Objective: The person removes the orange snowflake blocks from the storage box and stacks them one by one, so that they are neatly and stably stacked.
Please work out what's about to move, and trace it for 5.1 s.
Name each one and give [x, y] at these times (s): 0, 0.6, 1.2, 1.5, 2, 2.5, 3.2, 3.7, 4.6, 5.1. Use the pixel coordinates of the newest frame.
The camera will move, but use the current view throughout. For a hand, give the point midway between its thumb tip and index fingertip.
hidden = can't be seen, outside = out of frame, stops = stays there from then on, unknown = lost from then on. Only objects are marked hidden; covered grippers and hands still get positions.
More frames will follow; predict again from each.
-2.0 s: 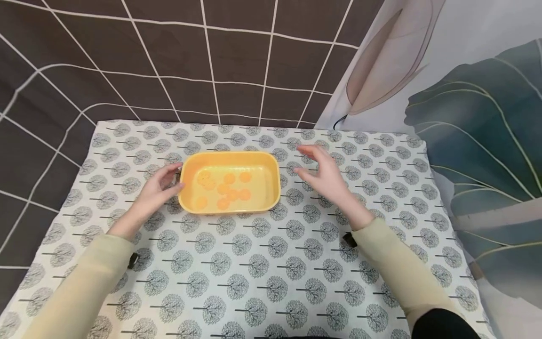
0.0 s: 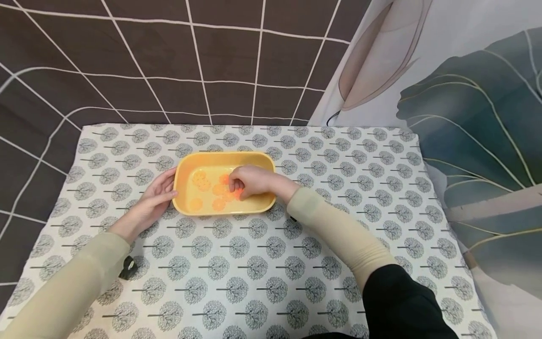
orange snowflake block: [238, 194] [239, 187] [260, 171] [280, 170] [297, 177] [297, 182] stops
right hand: [239, 195] [237, 183] [262, 166] [282, 165] [299, 173] [299, 179] [295, 174] [274, 162] [246, 175] [242, 178]

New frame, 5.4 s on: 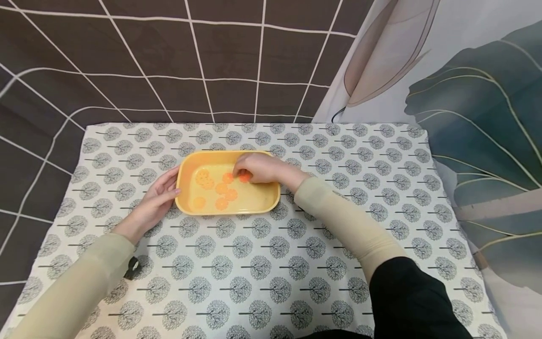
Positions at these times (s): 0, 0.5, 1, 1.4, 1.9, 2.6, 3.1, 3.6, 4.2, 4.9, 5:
orange snowflake block: [245, 176] [244, 178] [245, 183] [242, 182] [255, 171] [294, 168] [300, 178] stops
right hand: [244, 178] [243, 180] [244, 185] [242, 180] [256, 166] [297, 164] [304, 174] [304, 177] [303, 178] [298, 167] [295, 164]

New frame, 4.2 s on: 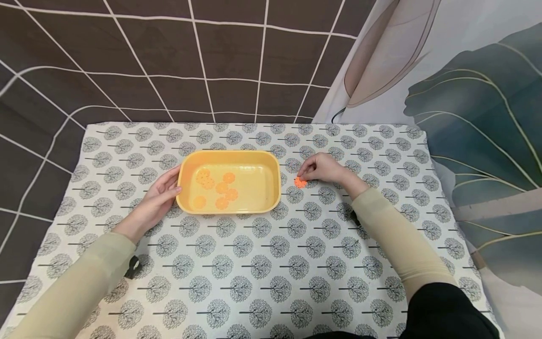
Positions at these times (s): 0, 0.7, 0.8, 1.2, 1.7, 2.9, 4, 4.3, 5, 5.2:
orange snowflake block: [231, 194] [231, 194] [231, 194] [231, 194] [231, 194] [231, 194] [231, 194] [231, 195] [236, 186] [246, 178]
right hand: [304, 178] [299, 167] [296, 164] [275, 161] [247, 170] [232, 194] [232, 195] [232, 196] [239, 183] [249, 174]

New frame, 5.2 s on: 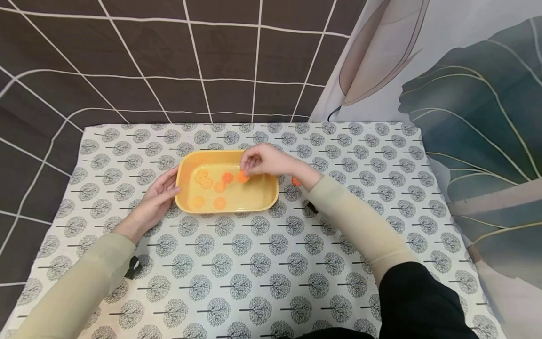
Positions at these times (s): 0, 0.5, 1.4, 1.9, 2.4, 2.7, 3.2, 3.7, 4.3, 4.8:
orange snowflake block: [243, 177] [277, 166] [298, 178] stops
right hand: [247, 173] [283, 161] [304, 173] [303, 175] [303, 176] [303, 172] [288, 159] [252, 161] [232, 172] [226, 176]

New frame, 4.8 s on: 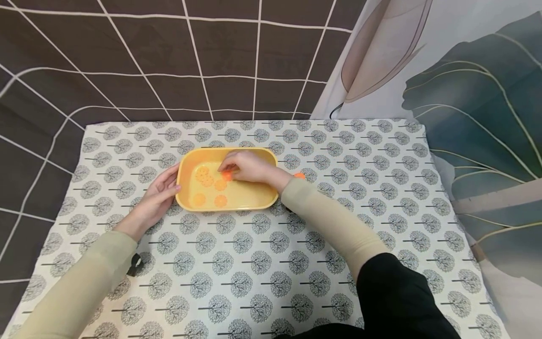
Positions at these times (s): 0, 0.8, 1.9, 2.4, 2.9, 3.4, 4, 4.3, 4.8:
orange snowflake block: [227, 175] [227, 179] [233, 177] [247, 167] [281, 165] [299, 169] [300, 175] stops
right hand: [227, 174] [228, 178] [233, 177] [250, 164] [285, 161] [306, 165] [309, 171] stops

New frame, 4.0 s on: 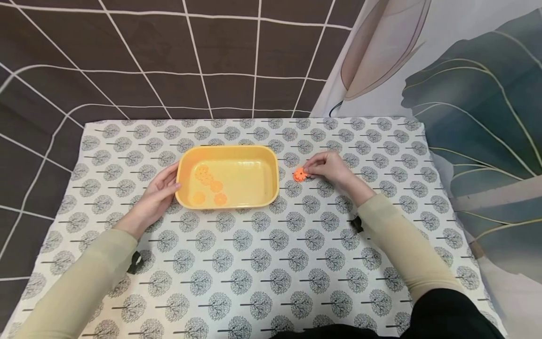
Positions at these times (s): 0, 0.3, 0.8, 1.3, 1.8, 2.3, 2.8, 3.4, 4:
right hand: [308, 170] [307, 172] [307, 172] [303, 166] [276, 159] [243, 169] [224, 183] [221, 194] [221, 199]

